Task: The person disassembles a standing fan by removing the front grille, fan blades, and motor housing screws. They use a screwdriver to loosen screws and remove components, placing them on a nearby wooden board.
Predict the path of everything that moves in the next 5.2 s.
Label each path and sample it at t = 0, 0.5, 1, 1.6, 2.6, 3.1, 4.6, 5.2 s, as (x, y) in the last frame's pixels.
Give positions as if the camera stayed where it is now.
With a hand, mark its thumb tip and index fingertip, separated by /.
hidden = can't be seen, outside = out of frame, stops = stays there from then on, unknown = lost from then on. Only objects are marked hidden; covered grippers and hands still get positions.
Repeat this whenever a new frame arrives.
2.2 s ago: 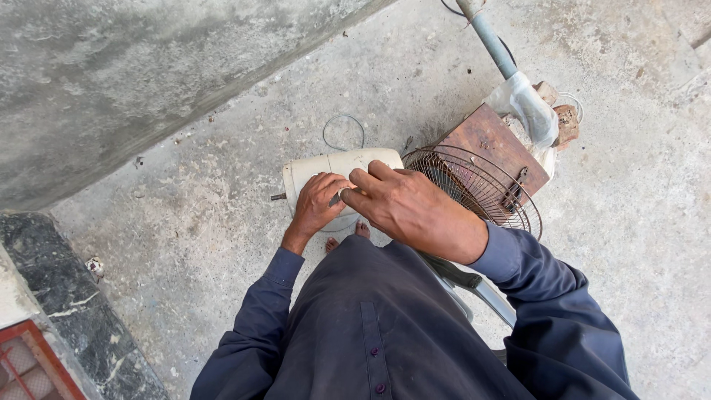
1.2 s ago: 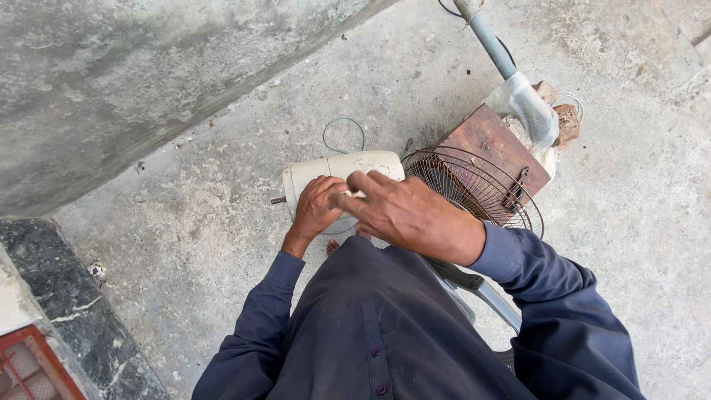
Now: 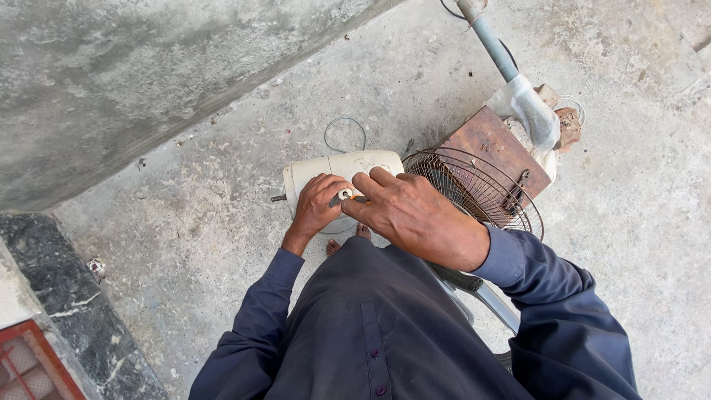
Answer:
orange and black screwdriver: (359, 199) (356, 202) (353, 206) hidden hidden hidden (364, 202) (395, 184)
small cream oscillation knob: (344, 194) (344, 196) hidden hidden (344, 194) hidden (344, 192) (366, 178)
left hand: (348, 204)/(348, 188) (349, 204)/(347, 187) (351, 204)/(346, 186) (353, 204)/(347, 186) (350, 204)/(346, 187) (349, 196)/(347, 177) (347, 201)/(343, 163) (343, 193)/(341, 183)
right hand: (348, 224)/(355, 202) (355, 228)/(360, 204) (355, 226)/(346, 208) (350, 229)/(345, 185) (353, 223)/(384, 198) (351, 209)/(364, 187) (342, 209)/(350, 185) (373, 182)/(381, 174)

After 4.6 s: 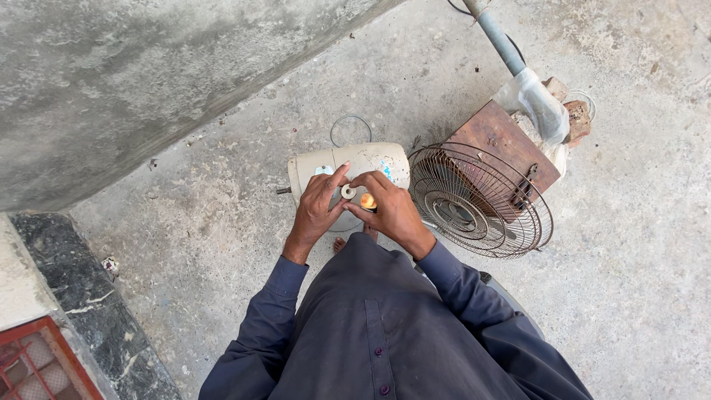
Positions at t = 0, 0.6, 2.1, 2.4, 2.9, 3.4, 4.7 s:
orange and black screwdriver: (368, 201) (399, 184) (393, 209) (389, 203) (391, 203) (388, 199) (396, 178)
small cream oscillation knob: (348, 192) (370, 177) (362, 187) (356, 186) (357, 183) (354, 186) (365, 163)
left hand: (351, 201)/(346, 163) (347, 193)/(345, 184) (353, 195)/(353, 185) (337, 181)/(340, 182) (349, 190)/(347, 184) (351, 193)/(349, 183) (333, 207)/(292, 166)
right hand: (346, 209)/(354, 185) (377, 182)/(385, 174) (368, 188)/(367, 186) (366, 187)/(366, 186) (365, 186)/(367, 183) (361, 192)/(364, 187) (370, 161)/(373, 161)

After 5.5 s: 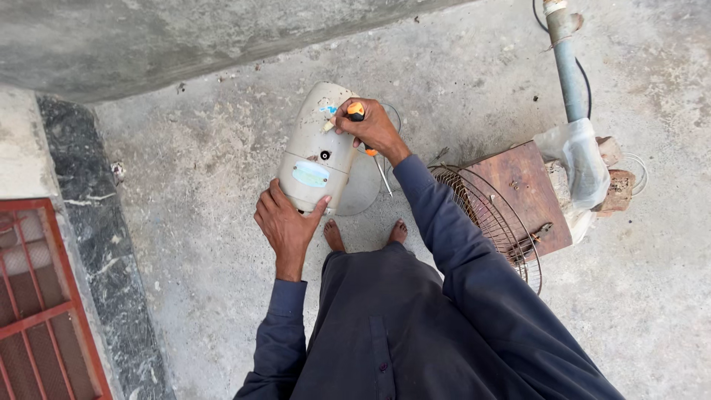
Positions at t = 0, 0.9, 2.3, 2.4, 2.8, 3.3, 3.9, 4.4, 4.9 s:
cream standing fan with motor housing: (319, 150) (253, 196) (253, 196) (253, 196) (253, 196) (253, 196) (253, 196) (253, 196) (322, 136)
orange and black screwdriver: (366, 139) (531, 227) (528, 233) (526, 234) (528, 236) (537, 235) (500, 224) (414, 213) (350, 210)
small cream oscillation knob: (330, 124) (497, 209) hidden hidden (507, 207) stops
left hand: (329, 201)/(277, 182) (489, 219)/(496, 204) (508, 240)/(514, 218) (508, 240)/(514, 217) (505, 239)/(511, 218) (506, 238)/(510, 216) (482, 219)/(490, 191) (383, 216)/(388, 204) (323, 198)/(330, 184)
right hand: (336, 121)/(339, 122) (508, 216)/(518, 213) (507, 211)/(515, 203) (506, 212)/(514, 203) (507, 212)/(516, 204) (518, 216)/(527, 207) (499, 208)/(502, 205) (439, 193)/(435, 184) (358, 225)/(356, 201)

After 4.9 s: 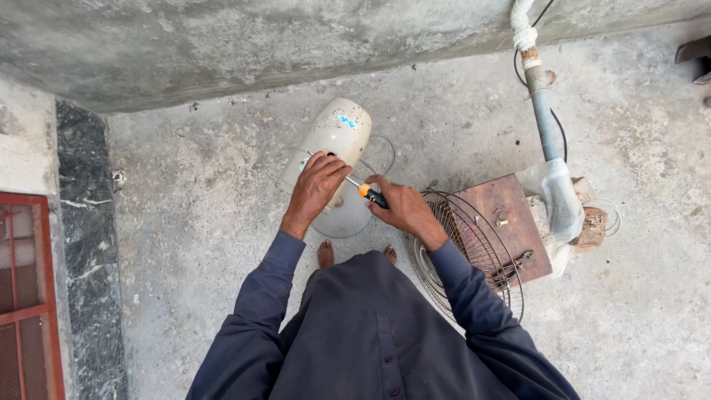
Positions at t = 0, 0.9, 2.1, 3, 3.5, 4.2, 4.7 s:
cream standing fan with motor housing: (333, 147) (345, 164) (349, 153) (328, 76) (333, 80) (343, 79) (338, 75)
orange and black screwdriver: (366, 191) (370, 134) (420, 162) (388, 208) (372, 229) (384, 221) (377, 228)
left hand: (342, 179)/(350, 167) (336, 210)/(301, 160) (338, 202)/(320, 147) (328, 193)/(310, 153) (348, 202)/(333, 163) (352, 200)/(326, 155) (349, 202)/(339, 170)
right hand: (372, 206)/(372, 184) (354, 145)/(377, 119) (398, 163)/(418, 158) (376, 215)/(380, 206) (379, 233)/(371, 237) (388, 231)/(385, 217) (379, 235)/(373, 235)

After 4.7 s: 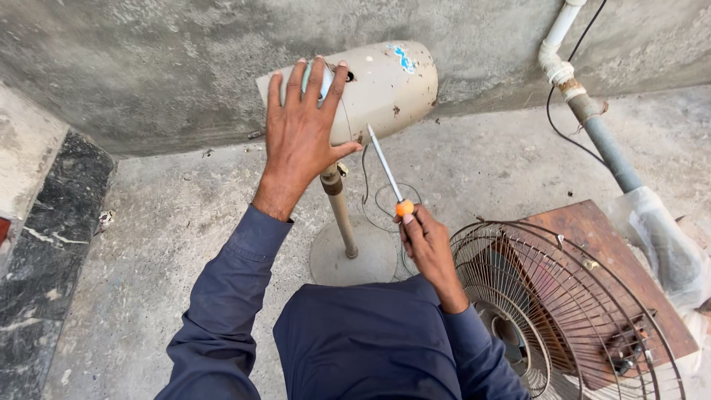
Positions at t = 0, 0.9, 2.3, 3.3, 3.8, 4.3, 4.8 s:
orange and black screwdriver: (402, 203) (376, 207) (369, 204) (364, 204) (363, 206) (365, 207) (373, 204)
left hand: (358, 154)/(340, 64) (349, 144)/(338, 68) (348, 114)/(324, 39) (341, 113)/(308, 46) stops
right hand: (406, 214)/(397, 220) (382, 212)/(370, 225) (376, 210)/(362, 218) (369, 211)/(355, 217) (370, 212)/(354, 220) (372, 211)/(354, 221) (380, 208)/(365, 219)

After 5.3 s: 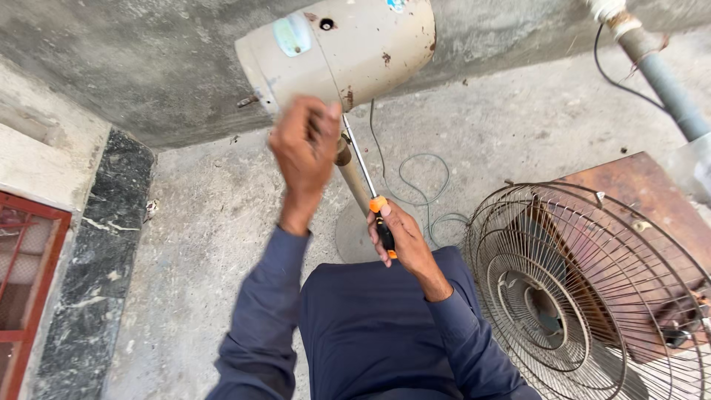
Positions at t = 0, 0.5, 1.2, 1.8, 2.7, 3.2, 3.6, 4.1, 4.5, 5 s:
cream standing fan with motor housing: (337, 53) (337, 53) (337, 53) (350, 71) (300, 57) (306, 48) (296, 49) stops
orange and black screwdriver: (375, 200) (337, 205) (379, 174) (339, 136) (396, 71) (352, 108) (336, 115) (353, 117) (351, 126) (427, 188)
left hand: (336, 104)/(327, 111) (277, 114)/(301, 155) (286, 87)/(309, 118) (275, 45)/(288, 34) (289, 80)/(284, 73) (282, 91)/(279, 73) (286, 97)/(271, 74) (285, 103)/(275, 81) (287, 107)/(276, 85) (346, 116)/(330, 118)
right hand: (388, 206)/(370, 220) (335, 219)/(342, 222) (398, 201)/(409, 173) (303, 163)/(364, 85) (370, 76)/(374, 66) (336, 113)/(355, 120) (335, 121)/(343, 109) (329, 118)/(350, 118) (339, 130)/(356, 104) (403, 190)/(406, 187)

